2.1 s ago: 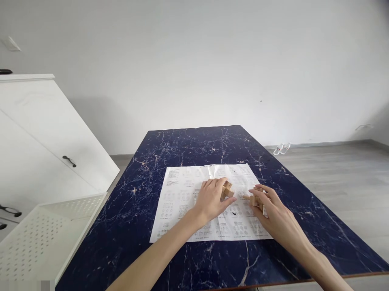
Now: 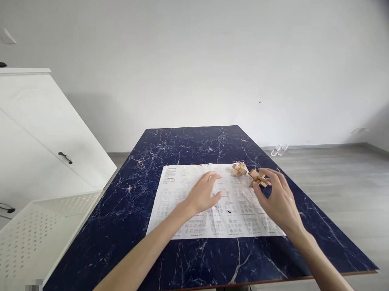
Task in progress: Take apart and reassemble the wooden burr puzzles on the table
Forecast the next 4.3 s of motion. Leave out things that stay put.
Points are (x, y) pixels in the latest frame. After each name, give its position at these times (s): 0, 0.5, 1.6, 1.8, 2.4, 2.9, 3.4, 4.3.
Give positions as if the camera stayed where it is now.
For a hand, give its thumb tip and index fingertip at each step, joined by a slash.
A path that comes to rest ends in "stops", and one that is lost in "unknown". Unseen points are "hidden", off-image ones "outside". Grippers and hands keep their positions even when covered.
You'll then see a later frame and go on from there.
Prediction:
small chunky wooden burr puzzle: (239, 169) (239, 169) (212, 173) (192, 186) (188, 191) (189, 198) (193, 206) (189, 200)
left hand: (221, 192)/(222, 178) (174, 194)/(174, 203) (176, 192)/(179, 196) (184, 191)/(189, 184) (195, 205)/(191, 182) (196, 209)/(191, 189) (199, 228)/(198, 195) (199, 224)/(194, 189)
right hand: (255, 185)/(256, 172) (229, 185)/(228, 192) (210, 181)/(215, 165) (195, 196)/(195, 175) (199, 199)/(197, 182) (194, 205)/(194, 196) (195, 213)/(197, 219) (197, 201)/(201, 216)

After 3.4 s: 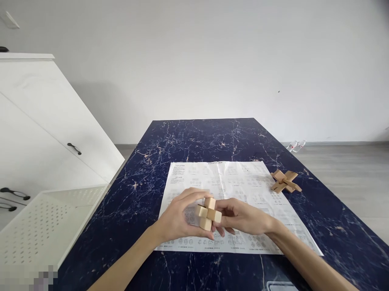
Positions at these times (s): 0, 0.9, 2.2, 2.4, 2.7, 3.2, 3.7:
small chunky wooden burr puzzle: (208, 213) (205, 209) (205, 208) (205, 207) (205, 208) (205, 212) (212, 235)
left hand: (215, 241)/(213, 200) (218, 241)/(210, 194) (214, 229)/(211, 191) (214, 229)/(210, 194) (215, 227)/(209, 194) (219, 239)/(214, 195) (218, 263)/(225, 217)
right hand: (210, 223)/(212, 227) (215, 209)/(217, 226) (210, 211)/(211, 214) (211, 208)/(210, 212) (211, 209)/(212, 214) (214, 216)/(215, 224) (213, 241)/(220, 247)

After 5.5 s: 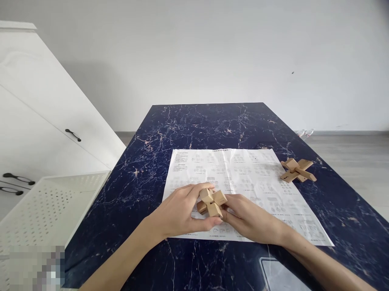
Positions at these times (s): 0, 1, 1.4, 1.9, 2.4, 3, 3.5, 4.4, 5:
small chunky wooden burr puzzle: (211, 203) (218, 187) (232, 208) (231, 211) (234, 220) (218, 201) (211, 185) (224, 159) (215, 172)
left hand: (221, 224)/(217, 189) (234, 195)/(217, 185) (252, 222)/(226, 200) (251, 223)/(224, 204) (254, 237)/(226, 201) (231, 198)/(223, 223) (217, 173)/(216, 197) (200, 183)/(194, 162) (193, 180)/(193, 168)
right hand: (216, 210)/(224, 221) (234, 192)/(226, 194) (236, 211)/(236, 220) (234, 216)/(237, 226) (242, 222)/(244, 233) (223, 210)/(230, 204) (217, 195)/(209, 170) (229, 167)/(225, 154) (217, 185)/(215, 161)

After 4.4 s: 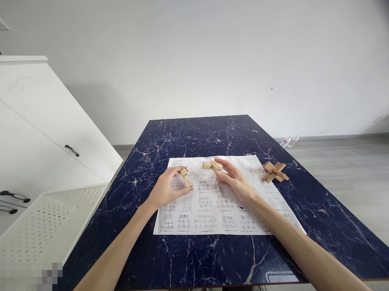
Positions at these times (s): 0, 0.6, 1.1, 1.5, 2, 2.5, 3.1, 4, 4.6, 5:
small chunky wooden burr puzzle: (213, 166) (205, 177) (201, 185) (204, 195) (205, 204) (208, 207) (208, 204) (203, 200) (202, 206) (202, 205)
notched wooden puzzle piece: (185, 178) (182, 181) (179, 184) stops
left hand: (193, 188)/(188, 169) (187, 185)/(187, 175) (194, 191)/(195, 186) (196, 201)/(196, 198) (199, 213)/(197, 208) (204, 214)/(203, 212) (204, 212)/(204, 207) (211, 222)/(202, 181) (213, 218)/(205, 194) (212, 216)/(207, 192)
right hand: (216, 172)/(214, 162) (207, 188)/(205, 168) (202, 199)/(200, 174) (201, 210)/(198, 186) (203, 223)/(199, 195) (206, 222)/(202, 202) (206, 220)/(201, 199) (205, 196)/(216, 207) (204, 200)/(209, 214) (203, 199)/(209, 211)

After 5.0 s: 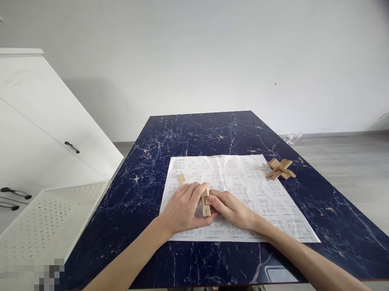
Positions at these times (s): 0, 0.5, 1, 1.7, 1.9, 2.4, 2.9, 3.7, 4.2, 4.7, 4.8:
small chunky wooden burr puzzle: (206, 203) (204, 205) (211, 197) (207, 180) (206, 179) (207, 179) (216, 171) (192, 180) (188, 179) (154, 170) (149, 170)
notched wooden puzzle piece: (182, 179) (182, 179) (182, 179) (182, 179) (182, 179) (182, 179) (182, 179) (176, 186) hidden hidden hidden
notched wooden puzzle piece: hidden hidden hidden hidden hidden hidden (202, 182) (184, 186) hidden hidden hidden
left hand: (216, 214)/(211, 189) (207, 209)/(207, 197) (211, 202)/(210, 189) (205, 188)/(206, 195) (205, 186)/(206, 195) (209, 182)/(208, 201) (205, 184)/(205, 196) (190, 200)/(183, 179) (191, 184)/(190, 174) (159, 174)/(156, 166) (155, 173)/(151, 165)
right hand: (207, 197)/(213, 209) (204, 201)/(207, 212) (213, 192)/(219, 205) (209, 189)/(217, 199) (209, 188)/(217, 197) (210, 188)/(215, 192) (217, 182)/(221, 189) (217, 221)/(206, 210) (240, 235)/(225, 218) (242, 233)/(227, 230) (242, 233)/(231, 245)

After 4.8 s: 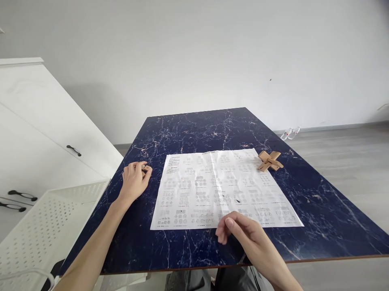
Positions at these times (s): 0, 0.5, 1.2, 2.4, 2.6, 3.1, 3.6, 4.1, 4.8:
flat-slat wooden burr puzzle: (270, 161) (270, 161) (269, 161) (193, 175) (192, 177) (188, 181) (187, 181) (184, 185) (184, 185)
left hand: (151, 170)/(148, 163) (149, 170)/(145, 162) (153, 170)/(173, 168) (188, 176)/(189, 183) (184, 176)/(190, 178) (194, 201)/(191, 166) (191, 204)/(189, 165) (175, 207)/(193, 168) (174, 214)/(192, 167)
right hand: (227, 219)/(218, 230) (252, 203)/(222, 213) (263, 164)/(270, 149) (198, 170)/(196, 170) (198, 177)/(198, 180) (196, 180)/(196, 186) (196, 182)/(195, 186) (188, 195)/(186, 199) (190, 190)/(193, 199)

